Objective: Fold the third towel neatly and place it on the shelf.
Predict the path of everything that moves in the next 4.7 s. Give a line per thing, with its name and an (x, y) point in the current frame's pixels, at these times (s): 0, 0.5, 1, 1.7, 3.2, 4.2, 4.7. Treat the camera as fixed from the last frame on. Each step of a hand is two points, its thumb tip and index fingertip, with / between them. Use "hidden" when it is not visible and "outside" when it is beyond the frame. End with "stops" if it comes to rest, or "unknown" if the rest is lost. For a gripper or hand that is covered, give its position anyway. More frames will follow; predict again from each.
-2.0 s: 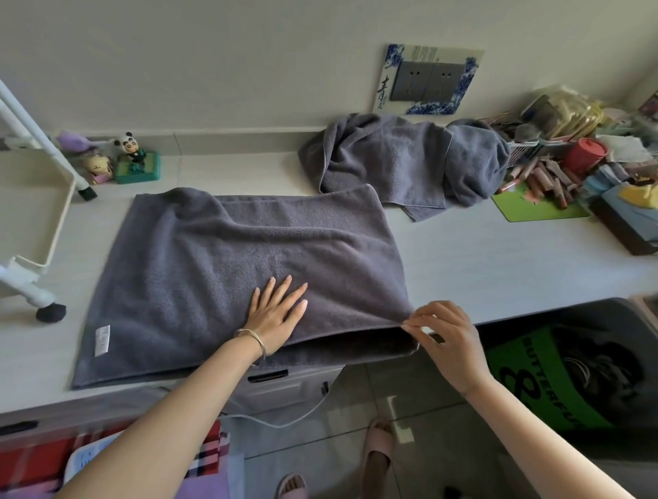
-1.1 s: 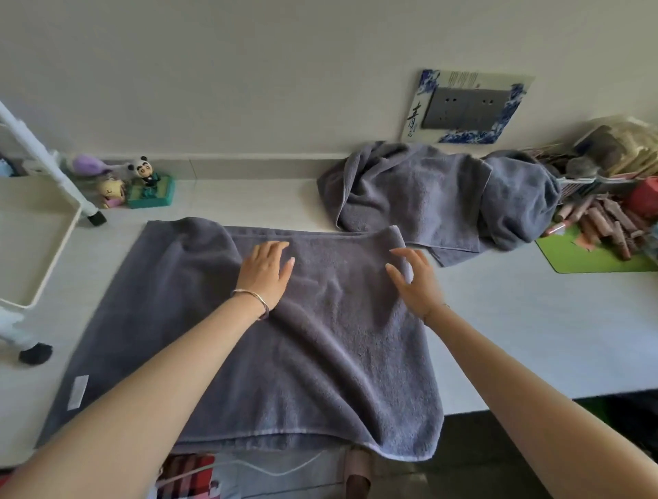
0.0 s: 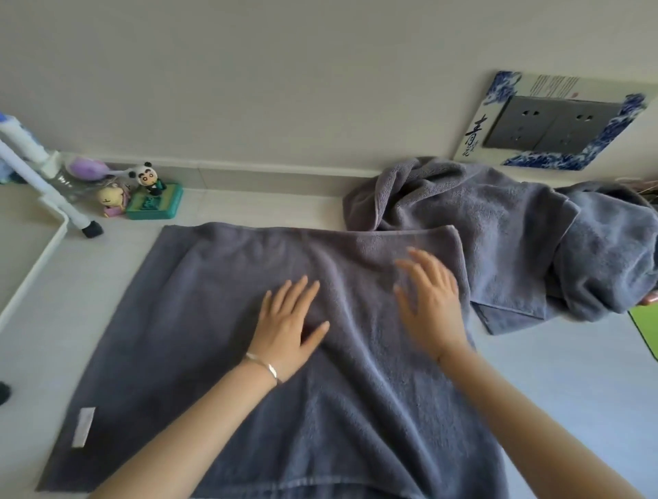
grey-purple towel: (293, 345) (283, 356) (265, 379) (280, 372) (286, 355) (296, 369) (303, 384)
left hand: (326, 321)/(315, 285) (276, 494)/(292, 437) outside/(254, 479) (95, 418)/(55, 418) (301, 333)/(297, 293) (271, 295)/(251, 268) (298, 380)/(292, 337)
right hand: (400, 286)/(400, 265) (318, 495)/(320, 454) outside (200, 470)/(234, 403) (312, 318)/(318, 283) (423, 289)/(432, 262) (468, 336)/(470, 334)

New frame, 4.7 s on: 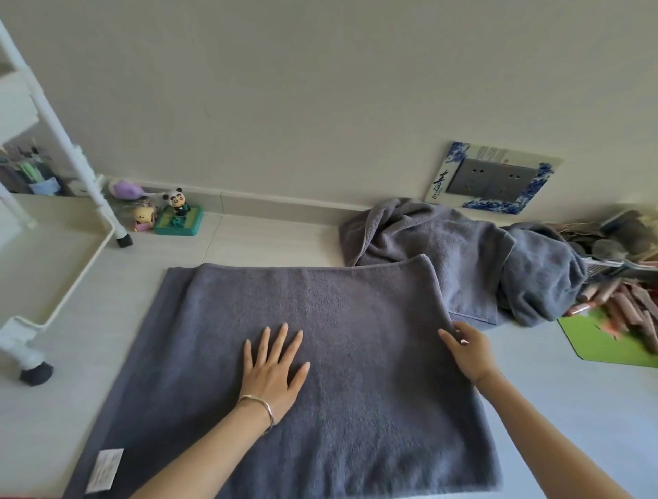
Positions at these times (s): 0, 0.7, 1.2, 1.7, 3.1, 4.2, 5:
grey-purple towel: (308, 370) (229, 392) (228, 372) (254, 373) (299, 379) (286, 374) (281, 381)
left hand: (309, 359)/(299, 333) (150, 358)/(147, 337) (168, 336)/(144, 335) (216, 332)/(212, 333) (220, 303)/(214, 307) (185, 391)/(177, 401) (250, 415)/(250, 372)
right hand: (439, 332)/(441, 331) (230, 319)/(230, 305) (248, 326)/(255, 300) (288, 334)/(305, 316) (380, 323)/(387, 319) (385, 380)/(392, 390) (284, 418)/(296, 372)

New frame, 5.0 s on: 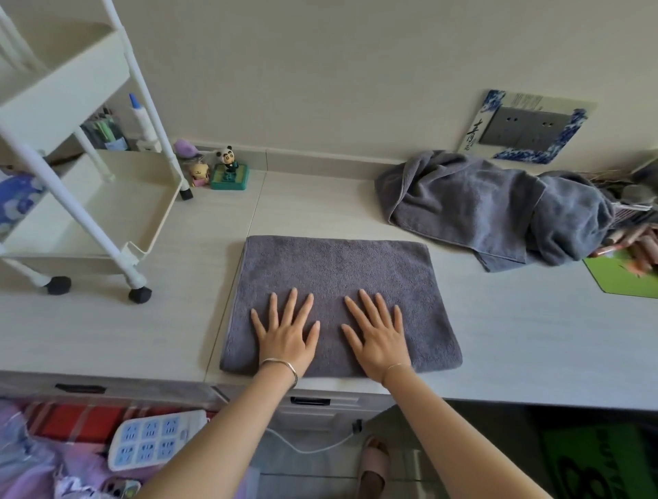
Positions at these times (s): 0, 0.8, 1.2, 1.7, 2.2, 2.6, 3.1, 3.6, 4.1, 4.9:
grey-purple towel: (339, 300) (339, 303) (324, 305) (289, 297) (288, 283) (340, 248) (343, 307) (336, 304) (338, 308) (333, 314)
left hand: (318, 324)/(310, 296) (255, 299)/(235, 307) (256, 296)/(257, 296) (244, 298)/(260, 305) (272, 260)/(266, 254) (333, 274)/(350, 269) (334, 268)/(326, 256) (317, 269)/(296, 248) (295, 298)/(288, 293) (293, 291)/(283, 309)
right hand: (346, 325)/(350, 295) (417, 302)/(424, 306) (356, 254)/(357, 234) (244, 292)/(260, 273) (348, 250)/(336, 251) (443, 222)/(439, 217) (366, 262)/(366, 244) (357, 278)/(372, 256) (386, 307)/(398, 315) (373, 310)/(383, 317)

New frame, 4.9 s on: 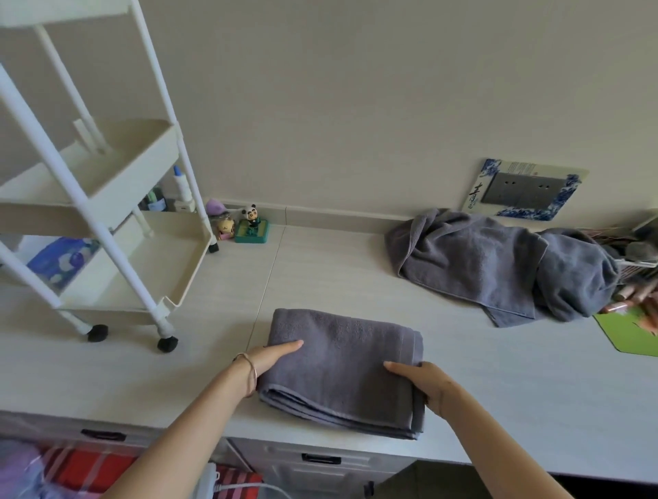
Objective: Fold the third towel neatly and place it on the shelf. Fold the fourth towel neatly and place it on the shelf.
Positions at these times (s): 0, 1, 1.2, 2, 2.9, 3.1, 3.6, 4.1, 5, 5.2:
grey-purple towel: (344, 368) (160, 109) (131, 100) (77, 135) (78, 141) (73, 147) (138, 118) stops
grey-purple towel: (468, 257) (468, 257) (468, 257) (468, 257) (468, 257) (468, 257) (468, 257) (468, 257) (475, 259) (485, 250)
left hand: (307, 344)/(297, 360) (100, 43)/(85, 99) (71, 15)/(69, 96) (74, 124)/(34, 156) (157, 179)/(73, 161) (153, 186)/(90, 181) (207, 136)/(167, 136) (424, 194)/(402, 207) (429, 215)/(429, 230) (444, 181)/(442, 195)
right hand: (383, 364)/(392, 371) (192, 51)/(183, 36) (151, 48)/(140, 35) (100, 109)/(94, 82) (125, 113)/(134, 142) (128, 123)/(150, 150) (247, 99)/(239, 103) (470, 195)/(466, 193) (475, 227)/(473, 221) (469, 209)/(471, 187)

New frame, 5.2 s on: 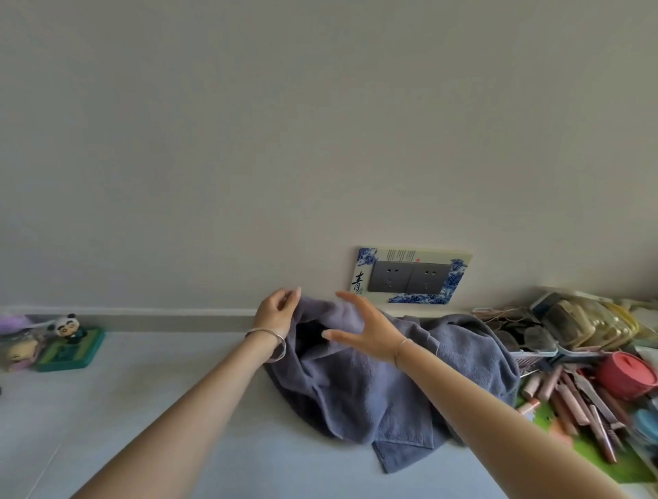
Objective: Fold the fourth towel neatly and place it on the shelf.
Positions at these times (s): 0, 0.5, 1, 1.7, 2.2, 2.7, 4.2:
grey-purple towel: (355, 381) (219, 389) hidden outside outside outside outside
left hand: (300, 288)/(297, 307) (255, 148)/(271, 177) unknown
right hand: (324, 333)/(334, 294) (293, 272)/(298, 283) unknown

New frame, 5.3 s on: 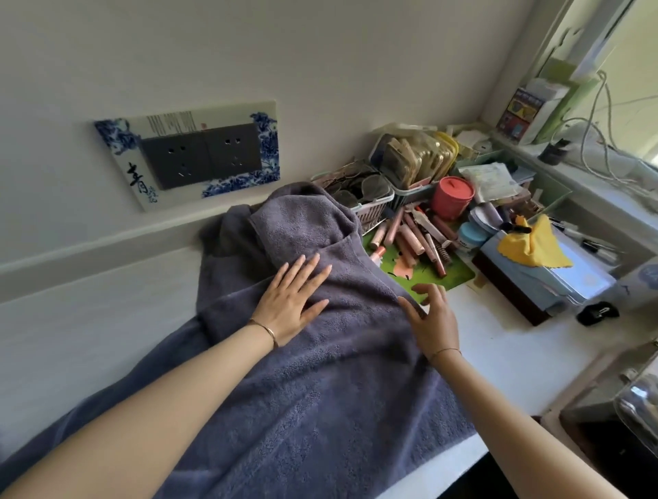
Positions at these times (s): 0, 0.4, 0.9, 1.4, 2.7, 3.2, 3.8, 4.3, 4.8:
grey-purple towel: (298, 396) (221, 438) (162, 477) outside outside outside outside (59, 495) outside
left hand: (326, 297)/(324, 266) (154, 361)/(170, 331) outside outside outside outside outside outside outside
right hand: (397, 296)/(412, 291) (201, 331)/(219, 314) outside outside outside outside outside outside (28, 463)/(21, 464)

